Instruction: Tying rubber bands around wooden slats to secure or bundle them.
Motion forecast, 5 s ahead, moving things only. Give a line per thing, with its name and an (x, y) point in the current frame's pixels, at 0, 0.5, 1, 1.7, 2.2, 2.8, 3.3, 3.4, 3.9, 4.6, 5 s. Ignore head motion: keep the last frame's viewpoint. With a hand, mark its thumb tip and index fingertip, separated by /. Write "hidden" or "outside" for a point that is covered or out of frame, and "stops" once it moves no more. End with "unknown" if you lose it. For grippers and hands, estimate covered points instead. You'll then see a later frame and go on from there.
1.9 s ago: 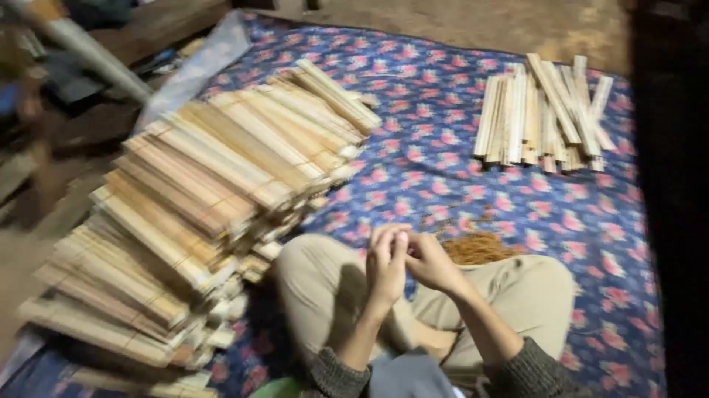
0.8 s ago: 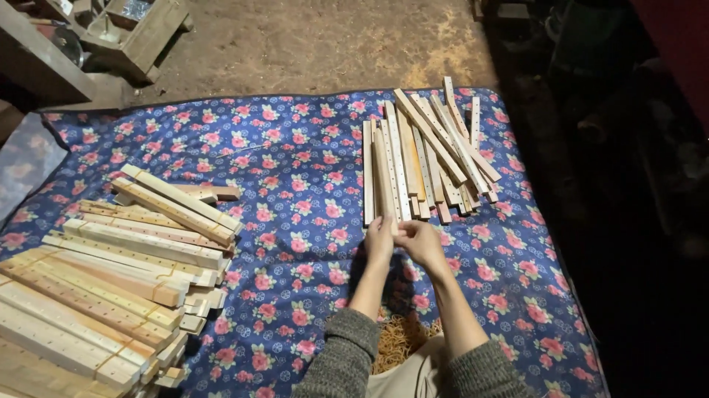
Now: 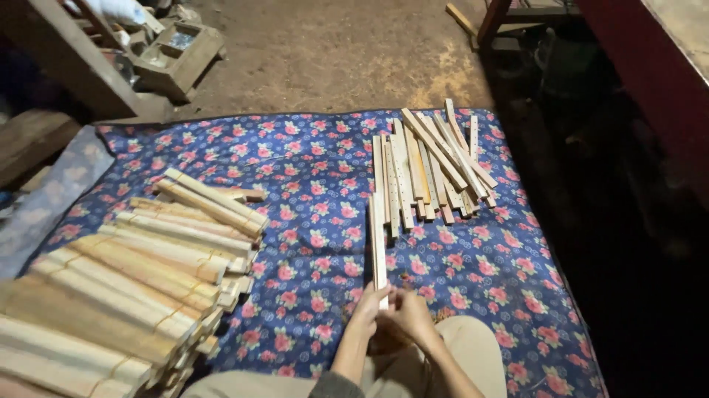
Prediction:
pair of drilled wooden slats: (379, 251) outside outside outside outside outside outside outside outside outside outside
yellow rubber band: hidden hidden hidden hidden hidden hidden hidden (404, 303) (399, 353) outside outside
left hand: (387, 288)/(390, 284) outside outside outside outside outside outside outside outside outside outside
right hand: (383, 311)/(391, 308) (379, 346)/(385, 304) (351, 396)/(361, 358) (359, 395)/(363, 358) (357, 396)/(359, 365) outside/(361, 371) (396, 313)/(397, 311) (400, 312)/(402, 312) (397, 353)/(395, 347) outside/(349, 391) outside/(379, 354)

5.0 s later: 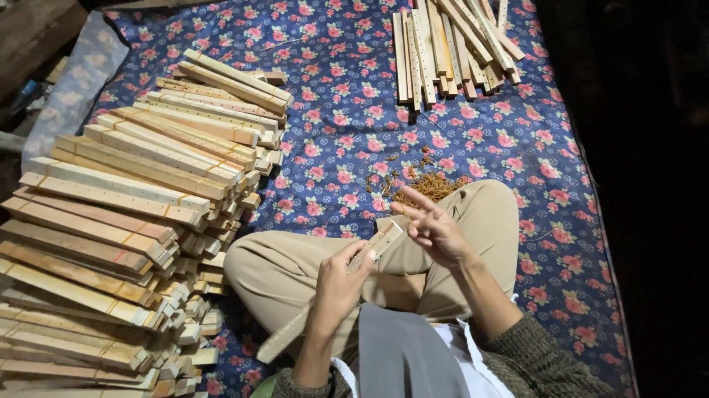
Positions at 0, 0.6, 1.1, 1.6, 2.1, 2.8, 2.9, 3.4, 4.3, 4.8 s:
pair of drilled wooden slats: (332, 291) (314, 283) (352, 280) (300, 235) (334, 191) (366, 194) (372, 204) (353, 264) (335, 292) (343, 283)
yellow rubber band: (399, 223) (361, 235) (396, 243) (395, 246) (387, 251) (341, 286) (335, 291) (299, 319) (280, 341) hidden
yellow rubber band: hidden hidden hidden hidden hidden hidden hidden hidden (440, 159) (421, 163)
left hand: (368, 257)/(367, 244) (351, 241)/(339, 225) (395, 257)/(387, 237) (390, 257)/(373, 246) (373, 210)/(365, 198) (391, 223)/(381, 213) (384, 234)/(361, 219) (384, 260)/(367, 237) (375, 255)/(366, 272) (371, 245)/(374, 262)
right hand: (414, 223)/(404, 186) (401, 286)/(397, 288) (424, 225)/(413, 202) (397, 270)/(390, 246) (392, 261)/(386, 257) (384, 285)/(374, 276) (391, 231)/(384, 201) (399, 213)/(403, 183) (436, 161)/(436, 162) (423, 164)/(426, 162)

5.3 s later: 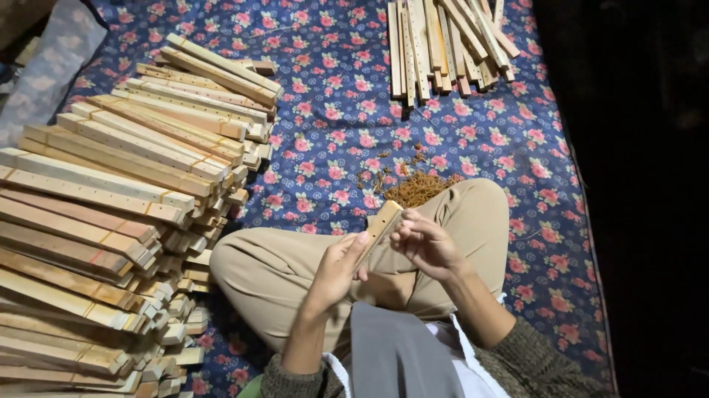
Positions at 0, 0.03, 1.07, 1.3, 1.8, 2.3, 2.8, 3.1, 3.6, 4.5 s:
pair of drilled wooden slats: (343, 276) (343, 277) (349, 270) (324, 272) (323, 200) (373, 168) (396, 197) (405, 210) (401, 214) (6, 322)
yellow rubber band: hidden hidden (286, 318) (243, 312) (251, 165) (355, 103) (404, 117) (419, 138) (404, 134) outside
yellow rubber band: (399, 224) (398, 225) (396, 228) (392, 235) (400, 232) (391, 232) (388, 276) (386, 289) (400, 287) (85, 320)
left hand: (365, 234)/(379, 248) (367, 234)/(380, 247) (391, 246)/(380, 233) (384, 253)/(370, 240) (379, 212)/(374, 191) (402, 235)/(389, 222) (396, 258)/(386, 232) (398, 269)/(389, 240) (405, 265)/(400, 236) (133, 308)/(119, 304)
right hand: (409, 223)/(410, 215) (407, 226)/(406, 213) (421, 231)/(415, 202) (409, 256)/(407, 201) (394, 247)/(389, 223) (394, 252)/(392, 257) (437, 156)/(415, 151) (422, 120)/(405, 127) (442, 168)/(396, 161) (126, 346)/(98, 321)

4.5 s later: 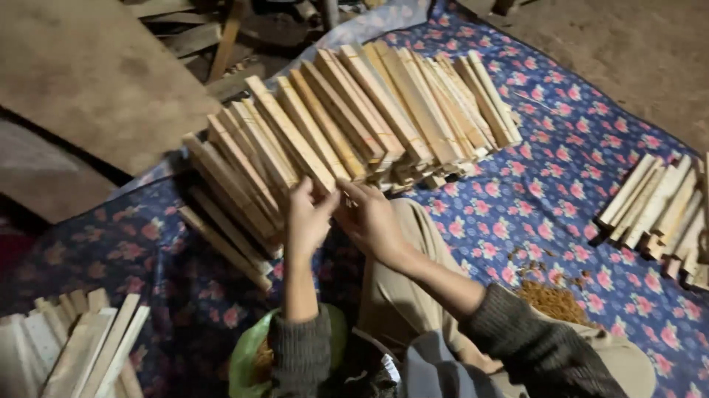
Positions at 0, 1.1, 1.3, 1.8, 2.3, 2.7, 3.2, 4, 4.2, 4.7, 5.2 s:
pair of drilled wooden slats: (291, 135) (304, 127) (304, 127) hidden hidden hidden hidden hidden hidden hidden hidden
pair of drilled wooden slats: (640, 201) (640, 201) (640, 201) (636, 223) (561, 253) (580, 257) (523, 297) (466, 299) (465, 299) (456, 294) (469, 298)
left hand: (334, 191)/(327, 181) (445, 261)/(435, 257) (513, 286)/(510, 279) (598, 242)/(577, 241) (556, 262)/(551, 261) (554, 277)/(558, 274) (455, 311)/(469, 302) (461, 306)/(471, 285) (459, 306)/(469, 285) (513, 299)/(495, 294) (520, 305)/(499, 311)
right hand: (333, 210)/(336, 181) (444, 269)/(440, 239) (530, 277)/(532, 274) (594, 255)/(595, 259) (619, 249)/(637, 249) (538, 295)/(563, 287) (572, 298)/(594, 274) (535, 305)/(542, 289) (539, 305)/(542, 289) (530, 297)/(540, 290) (547, 297)/(553, 298)

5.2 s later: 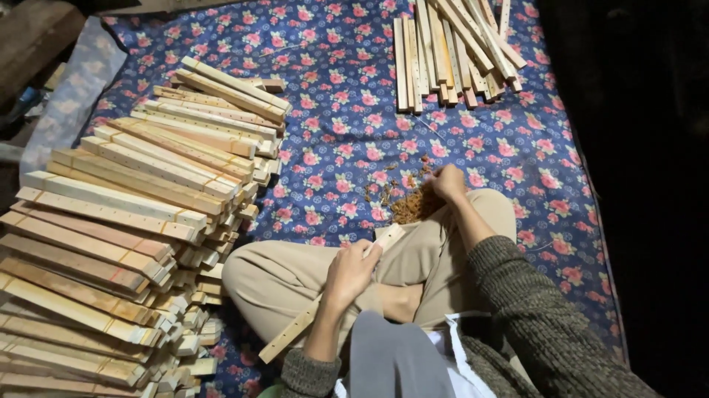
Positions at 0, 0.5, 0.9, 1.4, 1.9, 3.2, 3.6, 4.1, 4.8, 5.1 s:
pair of drilled wooden slats: (332, 293) (337, 298) (334, 300) (331, 306) (331, 279) (303, 259) (336, 201) (380, 201) (372, 209) (386, 209)
yellow rubber band: (431, 179) (397, 240) (403, 230) (394, 249) (365, 235) (393, 255) (410, 233) (399, 272) (398, 278) (360, 300)
left hand: (379, 247)/(376, 260) (380, 248)/(387, 256) (377, 245)/(382, 249) (389, 264)/(387, 264) (347, 235)/(354, 233) (385, 267)/(370, 258) (396, 219)/(377, 208) (407, 241)/(397, 223) (403, 244)/(395, 226) (397, 263)/(386, 243)
right hand: (425, 178)/(430, 174) (398, 238)/(401, 239) (415, 222)/(410, 212) (398, 270)/(384, 243) (421, 254)/(420, 215) (401, 270)/(391, 245) (409, 250)/(417, 225) (394, 271)/(389, 265) (391, 281)/(384, 277) (399, 256)/(388, 222)

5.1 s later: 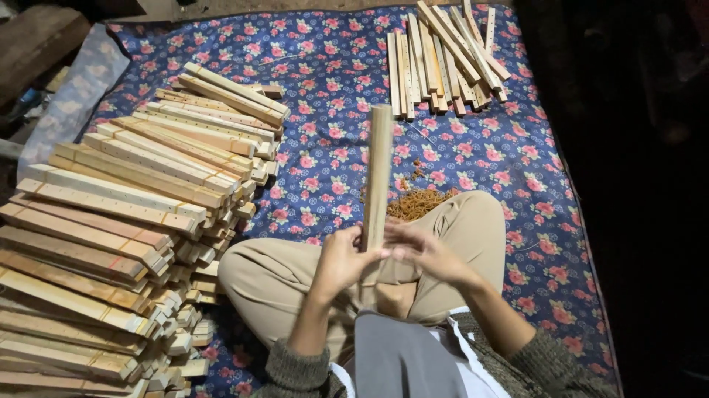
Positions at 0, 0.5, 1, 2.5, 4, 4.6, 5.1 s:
pair of drilled wooden slats: (376, 197) (337, 279) (345, 279) (340, 286) (342, 284) (316, 205) (364, 174)
yellow rubber band: (352, 296) (288, 333) (294, 320) (291, 343) (286, 334) (265, 174) (342, 119)
yellow rubber band: hidden hidden hidden (394, 239) (387, 240) (390, 254) (392, 248)
left hand: (388, 258)/(377, 241) (369, 258)/(357, 241) (377, 262)/(370, 247) (375, 244)/(376, 249) (385, 256)/(374, 244) (387, 227)/(377, 204) (399, 242)/(385, 227)
right hand: (389, 252)/(379, 221) (378, 233)/(394, 195) (400, 229)/(407, 210) (379, 248)/(381, 234) (424, 229)/(411, 207) (394, 259)/(386, 242) (390, 253)/(386, 250)

